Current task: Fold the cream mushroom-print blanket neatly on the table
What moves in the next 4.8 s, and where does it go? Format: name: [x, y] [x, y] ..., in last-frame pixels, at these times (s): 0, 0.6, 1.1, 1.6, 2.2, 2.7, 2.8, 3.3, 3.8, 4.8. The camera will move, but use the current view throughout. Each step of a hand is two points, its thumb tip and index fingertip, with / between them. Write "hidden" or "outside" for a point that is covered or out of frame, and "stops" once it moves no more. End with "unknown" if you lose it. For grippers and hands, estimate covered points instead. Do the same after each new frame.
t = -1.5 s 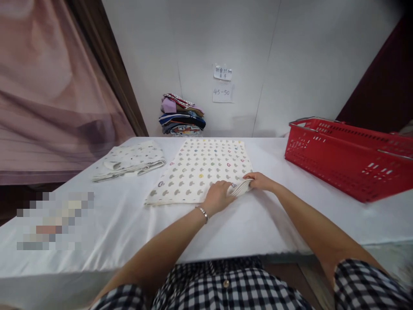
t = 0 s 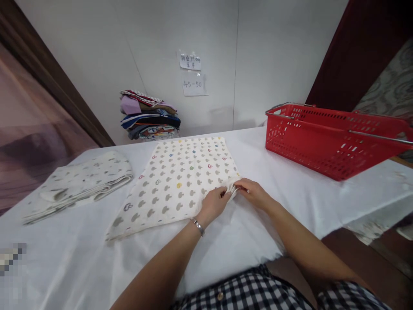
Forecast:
left hand: [230, 193]/[222, 200] [230, 195]/[223, 202] [229, 195]/[222, 202] [226, 188]/[227, 191] [232, 194]/[229, 200] [233, 194]/[225, 201] [233, 194]/[226, 201] [230, 193]/[229, 200] [229, 189]/[223, 199] [233, 194]/[238, 196]

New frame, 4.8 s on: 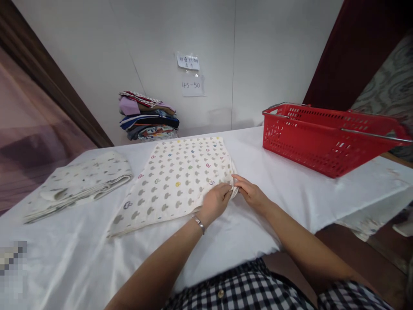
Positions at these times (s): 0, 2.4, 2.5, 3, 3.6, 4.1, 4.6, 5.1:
cream mushroom-print blanket: [181, 179] [191, 181] [191, 181] [182, 183] [182, 179] stops
left hand: [230, 192]/[235, 193] [96, 245]/[102, 233] [96, 248]/[100, 238] [96, 254]/[99, 248] [174, 207]/[177, 205] [240, 181]/[234, 183] [243, 180]/[241, 185] [243, 196]/[239, 199]
right hand: [240, 189]/[232, 186] [251, 205]/[246, 201] [251, 207]/[246, 203] [246, 207]/[241, 207] [247, 205]/[241, 203] [245, 206]/[241, 205] stops

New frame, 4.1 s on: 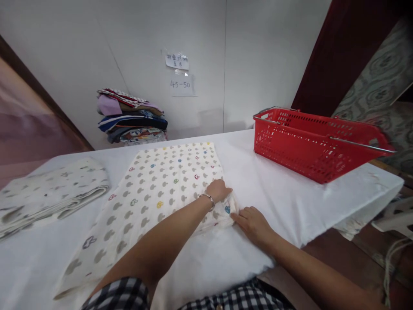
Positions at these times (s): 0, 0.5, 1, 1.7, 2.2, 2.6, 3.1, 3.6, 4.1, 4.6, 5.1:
cream mushroom-print blanket: [164, 191] [166, 189] [165, 191] [165, 194] [165, 196] [165, 197] [164, 195] [174, 194] [175, 199] [178, 197] [179, 196]
left hand: [231, 190]/[225, 192] [234, 189]/[232, 195] [234, 208]/[229, 211] [232, 216]/[230, 220] [231, 222]/[231, 225] [233, 222]/[230, 228] [221, 224]/[225, 224] unknown
right hand: [236, 219]/[232, 217] [236, 220]/[233, 220] [238, 222]/[233, 219] [242, 222]/[232, 217] [236, 207]/[239, 210] [238, 209]/[239, 211] [215, 207]/[213, 194] [214, 204]/[213, 191] [212, 198]/[215, 186] [204, 176]/[209, 167] [197, 160]/[202, 155]

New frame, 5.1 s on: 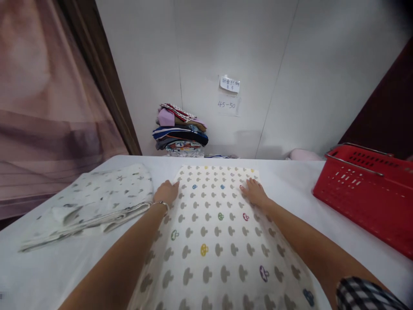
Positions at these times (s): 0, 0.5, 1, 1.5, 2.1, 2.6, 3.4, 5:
cream mushroom-print blanket: [218, 229] [218, 229] [216, 230] [215, 228] [215, 227] [216, 234] [220, 239] [218, 235]
left hand: [178, 183]/[172, 186] [173, 181]/[169, 184] [177, 175]/[173, 176] [187, 184]/[182, 179] [184, 227]/[183, 210] [163, 283]/[168, 252] outside [279, 292]/[283, 279]
right hand: [242, 188]/[246, 182] [240, 181]/[243, 178] [237, 175]/[242, 170] [238, 179]/[240, 176] [255, 235]/[256, 216] [292, 243]/[284, 228] outside/[298, 305] [313, 288]/[296, 268]

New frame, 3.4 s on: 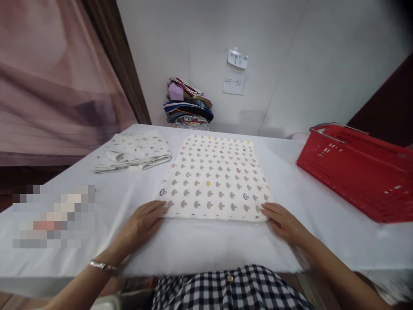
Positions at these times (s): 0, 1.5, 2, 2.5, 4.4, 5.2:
cream mushroom-print blanket: [217, 176] [216, 172] [216, 173] [217, 173] [240, 78] [226, 169]
left hand: [162, 219]/[168, 209] [251, 202]/[254, 198] [253, 197]/[254, 198] [253, 194]/[255, 196] [156, 21]/[151, 22] [167, 186]/[168, 187]
right hand: [271, 220]/[261, 210] [271, 200]/[262, 188] [263, 184]/[260, 177] [255, 164]/[251, 161] [344, 51]/[339, 62] [287, 204]/[283, 200]

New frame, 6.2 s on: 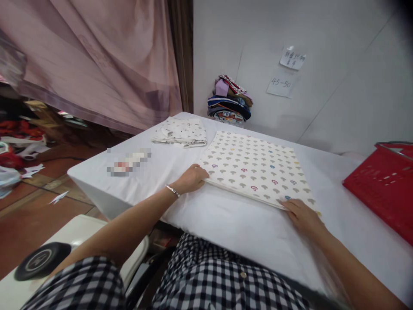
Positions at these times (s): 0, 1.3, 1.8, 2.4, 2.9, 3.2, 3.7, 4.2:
left hand: [202, 180]/[209, 179] [224, 185]/[223, 186] [223, 192]/[224, 189] [223, 186]/[221, 188] [230, 191]/[225, 194] [228, 190]/[224, 195] [226, 189]/[227, 187] [219, 185]/[220, 187]
right hand: [289, 209]/[280, 204] [239, 190]/[236, 192] [237, 193]/[234, 195] [237, 190]/[235, 193] [238, 188]/[236, 191] stops

